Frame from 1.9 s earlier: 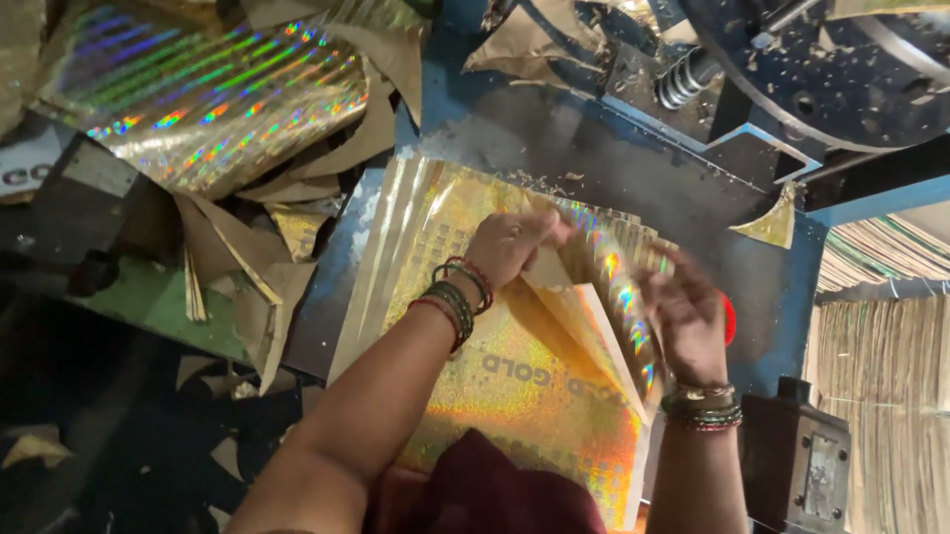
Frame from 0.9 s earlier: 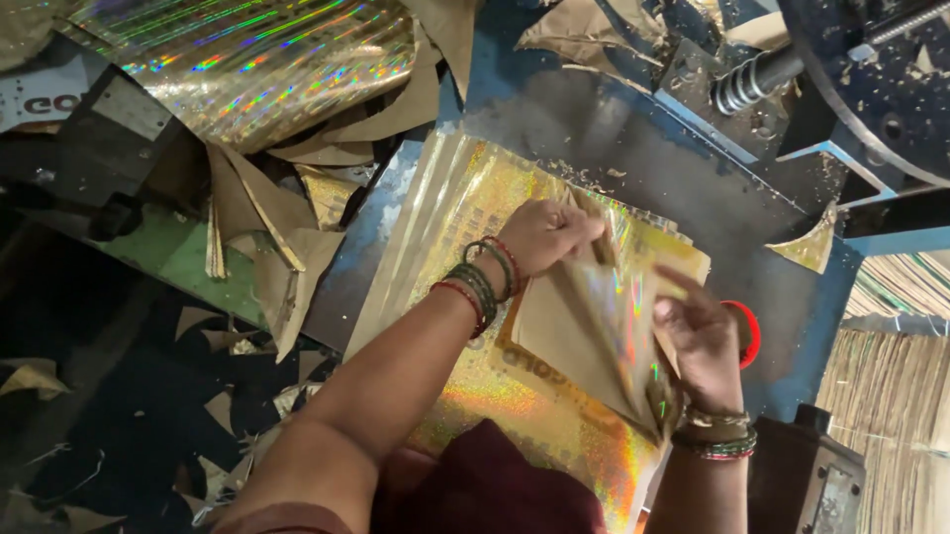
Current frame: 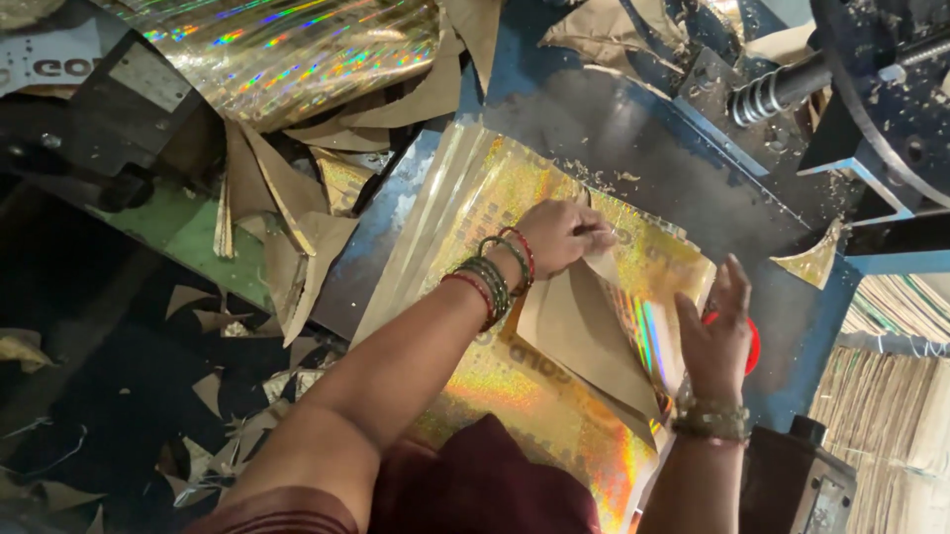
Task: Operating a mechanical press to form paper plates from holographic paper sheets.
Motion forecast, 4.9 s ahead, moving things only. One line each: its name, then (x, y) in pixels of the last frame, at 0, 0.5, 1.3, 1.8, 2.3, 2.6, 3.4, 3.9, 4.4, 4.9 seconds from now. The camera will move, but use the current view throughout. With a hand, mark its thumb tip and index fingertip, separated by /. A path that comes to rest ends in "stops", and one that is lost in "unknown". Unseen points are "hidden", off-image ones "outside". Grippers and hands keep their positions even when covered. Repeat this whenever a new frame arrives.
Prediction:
gold holographic paper sheet: (534, 329) (541, 324) (566, 336) outside (664, 289) (574, 297) (575, 307) (565, 324) (578, 322) (583, 320)
triangular gold paper scrap: hidden hidden hidden hidden outside outside outside outside outside (945, 211)
left hand: (613, 244)/(612, 230) (615, 238)/(594, 245) (616, 226)/(621, 161) (795, 235)/(886, 124) (560, 205)/(540, 201) (506, 202)/(491, 191) (516, 225)/(489, 214) (505, 219)/(486, 210) (517, 232)/(500, 222) (518, 231)/(499, 225)
right hand: (681, 295)/(700, 272) (680, 292)/(721, 262) (644, 386)/(663, 357) outside outside outside outside/(878, 530) outside outside/(938, 346) outside

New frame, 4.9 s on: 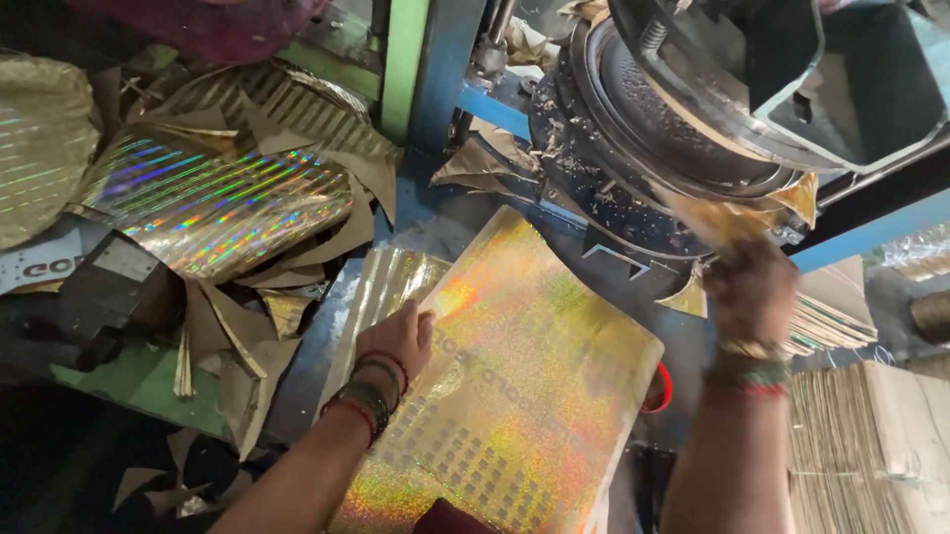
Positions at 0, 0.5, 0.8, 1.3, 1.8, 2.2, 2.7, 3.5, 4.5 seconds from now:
gold holographic paper sheet: (508, 383) (507, 378) (505, 379) (504, 384) (508, 380) (478, 360) (431, 232) (641, 361) (715, 334)
round gold paper plate: hidden hidden hidden hidden (690, 111) (649, 260) (524, 448) stops
curved gold paper scrap: (796, 197) (796, 197) (788, 246) (698, 400) stops
left hand: (431, 318)/(417, 318) (430, 317)/(417, 316) (430, 316)/(417, 315) (430, 317)/(417, 316) (431, 313)/(418, 311) (412, 299)/(407, 295) (312, 260)/(313, 258) (476, 303)/(468, 307) (533, 238)/(551, 207)
right hand: (759, 244)/(744, 250) (801, 272)/(856, 203) (800, 273)/(794, 267) (799, 228)/(806, 202) (729, 185)/(746, 168) (578, 389)/(580, 360) (622, 505)/(606, 471) outside/(867, 532) outside

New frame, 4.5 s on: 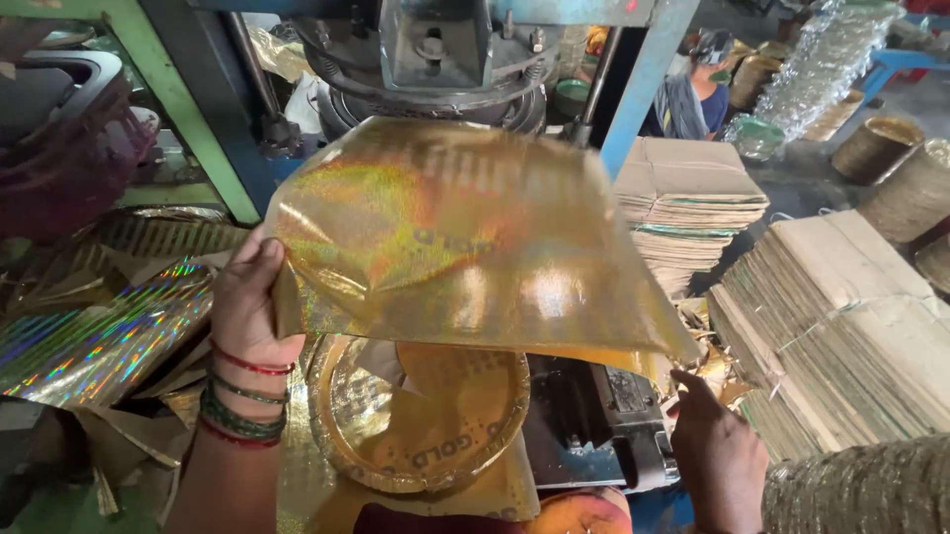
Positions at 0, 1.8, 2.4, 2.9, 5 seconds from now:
round gold paper plate: (420, 398) (462, 361) (491, 457) (536, 490) hidden
left hand: (274, 243)/(283, 218) (397, 294)/(401, 269) (464, 417)/(461, 386) (568, 472)/(538, 455) (558, 324)/(563, 276)
right hand: (686, 398)/(678, 381) (742, 431)/(744, 413) (566, 425)/(568, 385) (623, 505)/(620, 456) unknown

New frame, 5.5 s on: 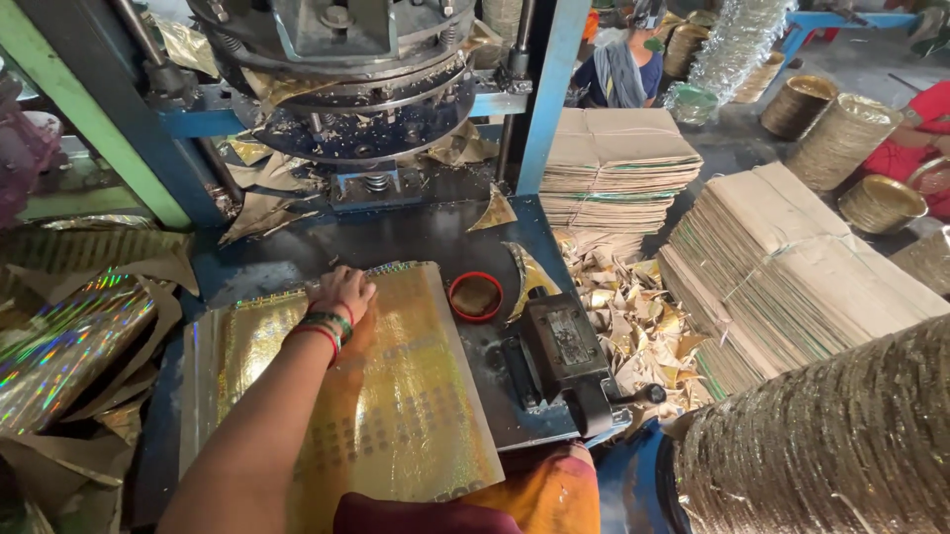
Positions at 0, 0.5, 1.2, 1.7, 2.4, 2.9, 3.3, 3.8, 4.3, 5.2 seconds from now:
gold holographic paper sheet: (364, 389) (364, 389) (364, 389) (364, 389) (353, 380) (346, 379) (329, 384) (338, 382) (352, 381) (342, 252)
left hand: (376, 286)/(363, 281) (377, 285)/(356, 277) (343, 302)/(315, 271) (347, 313)/(326, 285) (315, 288)/(340, 289) (315, 311)/(308, 278) (324, 299)/(312, 282) (327, 290)/(335, 316) (332, 306)/(329, 285) (210, 295)/(217, 290)

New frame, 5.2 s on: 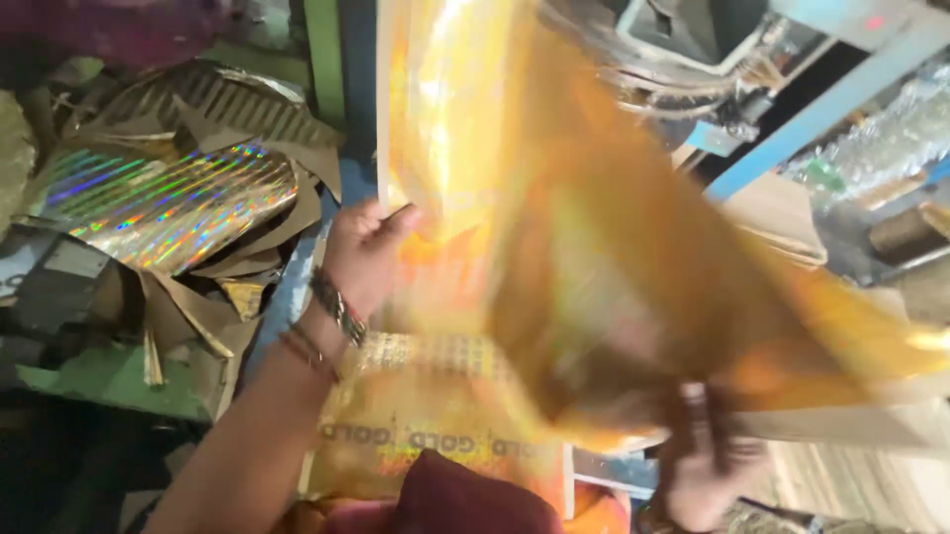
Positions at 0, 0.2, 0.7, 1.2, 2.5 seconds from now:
gold holographic paper sheet: (572, 237) (677, 205) (469, 307) (475, 300) (489, 311)
left hand: (411, 211)/(413, 205) (441, 218)/(442, 200) (383, 256)/(370, 257) (395, 249)/(377, 249) (394, 256)/(380, 260)
right hand: (686, 385)/(690, 382) (749, 394)/(761, 383) (801, 461)/(817, 443) (782, 513)/(769, 514) (739, 355)/(744, 338)

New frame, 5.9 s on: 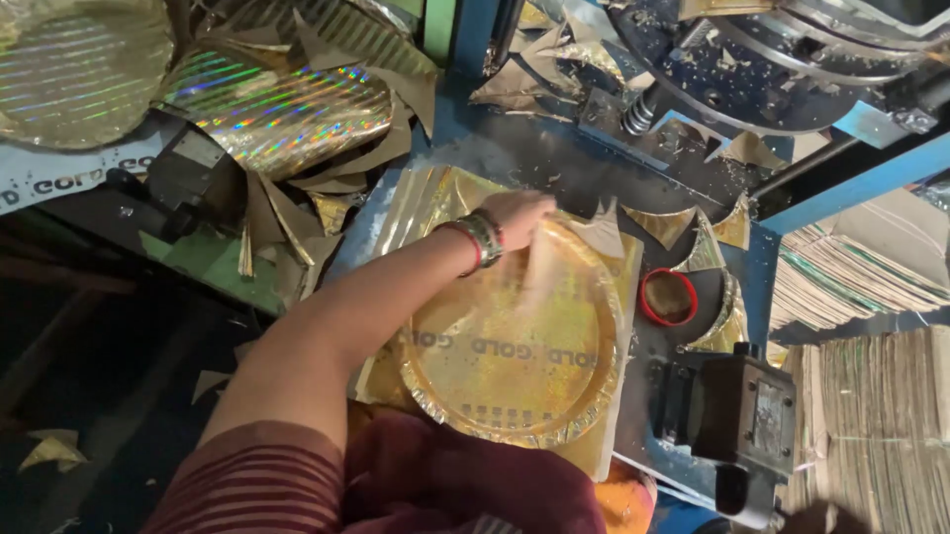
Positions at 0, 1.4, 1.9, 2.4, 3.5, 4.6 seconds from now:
round gold paper plate: (512, 329) hidden outside hidden hidden hidden
brown-backed paper offcut: (598, 233) (867, 272) (815, 395) hidden hidden hidden
bunch of gold paper scraps: (698, 237) (698, 237) (698, 237) (698, 237) (694, 200) (790, 240)
left hand: (528, 229)/(548, 209) (862, 267)/outside (861, 388)/(893, 309) (616, 245)/(605, 201) (512, 170)/(516, 163) (523, 176)/(537, 179)

